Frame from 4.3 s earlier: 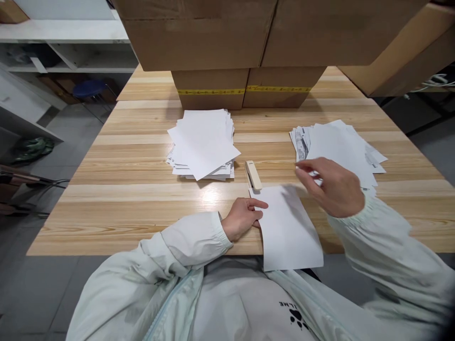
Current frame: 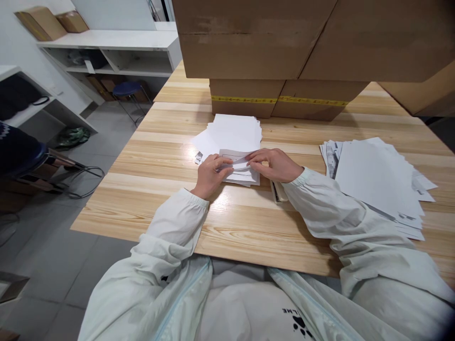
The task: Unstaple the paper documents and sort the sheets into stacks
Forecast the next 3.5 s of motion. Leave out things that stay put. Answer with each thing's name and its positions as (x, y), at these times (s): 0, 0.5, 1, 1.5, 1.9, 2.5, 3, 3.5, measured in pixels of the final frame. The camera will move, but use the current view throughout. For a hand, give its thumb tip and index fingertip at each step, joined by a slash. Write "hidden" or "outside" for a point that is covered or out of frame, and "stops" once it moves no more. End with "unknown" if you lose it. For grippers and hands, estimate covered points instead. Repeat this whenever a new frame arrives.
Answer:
white paper set with printed underside: (232, 145) (231, 145) (267, 180) (266, 189) (263, 200) (281, 185) (269, 186) (260, 188)
left hand: (230, 168)/(232, 163) (231, 166)/(231, 164) (255, 210)/(251, 213) (254, 225)/(245, 213) (232, 173)/(240, 161) (230, 170)/(238, 167) (231, 172)/(238, 166) (237, 187)/(246, 176)
right hand: (252, 164)/(246, 169) (251, 161)/(246, 162) (301, 167)/(281, 173) (288, 191)/(286, 185) (288, 206)/(286, 205) (353, 167)/(339, 170) (313, 180)/(315, 180) (276, 206)/(290, 181)

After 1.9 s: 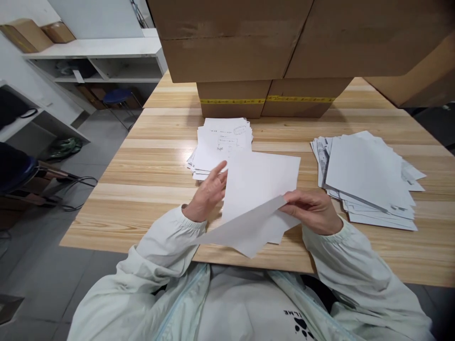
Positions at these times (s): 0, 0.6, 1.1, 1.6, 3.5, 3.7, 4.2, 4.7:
white paper set with printed underside: (255, 202) (273, 185) (261, 187) (251, 190) (298, 254) (301, 250) (311, 245) (316, 252)
left hand: (221, 177)/(230, 163) (221, 174)/(229, 169) (222, 175)/(230, 168) (226, 191)/(236, 179) (271, 250)/(270, 217) (276, 242)/(286, 237) (276, 227)/(287, 227) (277, 229)/(289, 228)
right hand: (279, 206)/(278, 206) (341, 163)/(327, 167) (302, 179)/(306, 178) (269, 208)/(280, 181) (304, 233)/(306, 244) (310, 229)/(305, 224) (319, 214)/(316, 206) (280, 160)/(274, 168)

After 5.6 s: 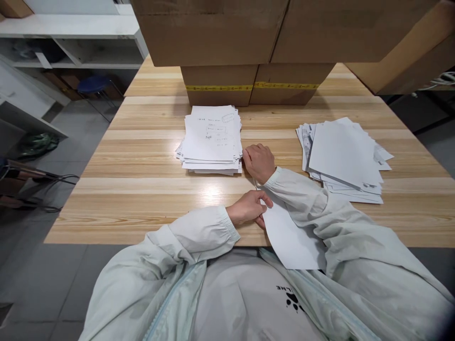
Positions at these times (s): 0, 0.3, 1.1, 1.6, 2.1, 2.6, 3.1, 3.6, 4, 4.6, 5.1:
white paper set with printed underside: (290, 237) (290, 238) (359, 139) (333, 150) stops
left hand: (263, 210)/(271, 206) (263, 210)/(271, 211) (258, 197)/(269, 196) (223, 162)/(222, 149) (226, 164)/(222, 151) (225, 160)/(221, 152) (213, 150)/(210, 144) (219, 156)/(225, 155) stops
right hand: (244, 151)/(244, 159) (266, 146)/(264, 136) (371, 155)/(361, 161) (332, 148)/(332, 142) (235, 145)/(234, 146) (235, 146)/(233, 144) (231, 149)/(231, 150) (235, 157)/(231, 150) (235, 156)/(231, 151) (233, 155)/(231, 151) (232, 146)/(232, 151)

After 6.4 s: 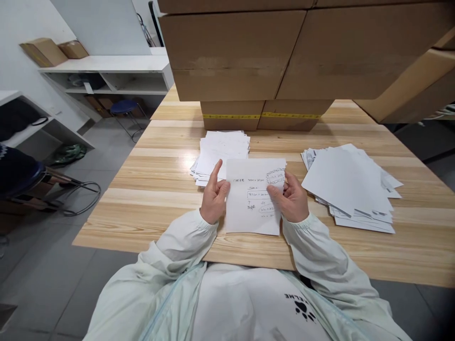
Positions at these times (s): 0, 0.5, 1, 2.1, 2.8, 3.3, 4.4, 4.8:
paper set with dark handwriting: (255, 195) (254, 201) (256, 202) (262, 199) (264, 198) (258, 210) (257, 206) (258, 205)
left hand: (231, 182)/(220, 162) (229, 181)/(223, 170) (238, 191)/(234, 187) (242, 194)/(245, 190) (244, 200)/(239, 175) (238, 211)/(238, 208) (232, 206)/(232, 198) (232, 206)/(231, 203)
right hand: (267, 187)/(273, 170) (268, 188)/(270, 171) (270, 190)/(275, 170) (301, 179)/(290, 186) (274, 193)/(278, 171) (264, 210)/(261, 205) (266, 215)/(270, 204) (263, 214)/(264, 206)

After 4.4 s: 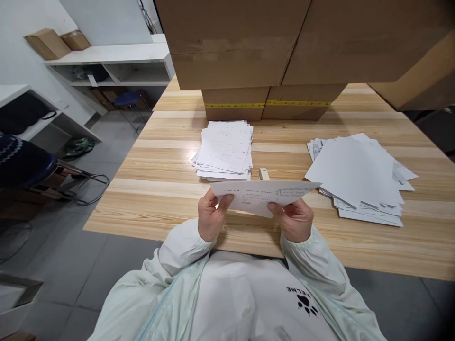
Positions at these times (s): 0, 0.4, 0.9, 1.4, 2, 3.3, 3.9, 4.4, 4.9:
paper set with dark handwriting: (257, 196) (258, 195) (297, 240) (298, 235) (298, 235) (297, 247) (324, 242) (350, 164) (350, 165)
left hand: (231, 195)/(232, 188) (231, 195)/(231, 193) (253, 218)/(251, 202) (263, 221)/(260, 219) (281, 233)/(282, 226) (279, 228)/(281, 221) (293, 240)/(314, 250) (232, 168)/(236, 158) (233, 173)/(231, 160)
right hand: (266, 205)/(271, 194) (263, 205)/(265, 196) (307, 230)/(299, 227) (310, 222)/(303, 223) (309, 222)/(302, 223) (253, 165)/(252, 168) (354, 249)/(334, 237) (363, 167)/(363, 170) (274, 168)/(272, 160)

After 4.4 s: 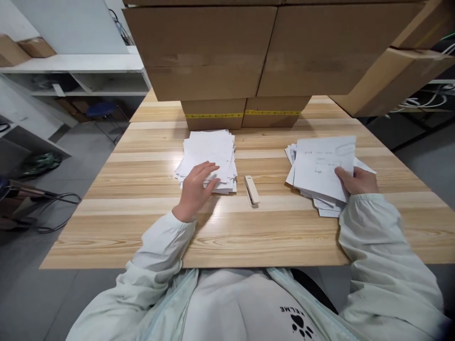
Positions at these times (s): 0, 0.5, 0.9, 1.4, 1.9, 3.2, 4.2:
left hand: (217, 178)/(220, 168) (219, 182)/(215, 169) (223, 181)/(217, 170) (211, 173)/(215, 169) (208, 171)/(200, 153) (216, 177)/(215, 172) (217, 175)/(214, 173)
right hand: (334, 168)/(335, 170) (257, 175)/(255, 168) (227, 184)/(223, 174) (225, 181)/(222, 170) (237, 160)/(237, 164) (229, 175)/(227, 171) (227, 171)/(227, 171)

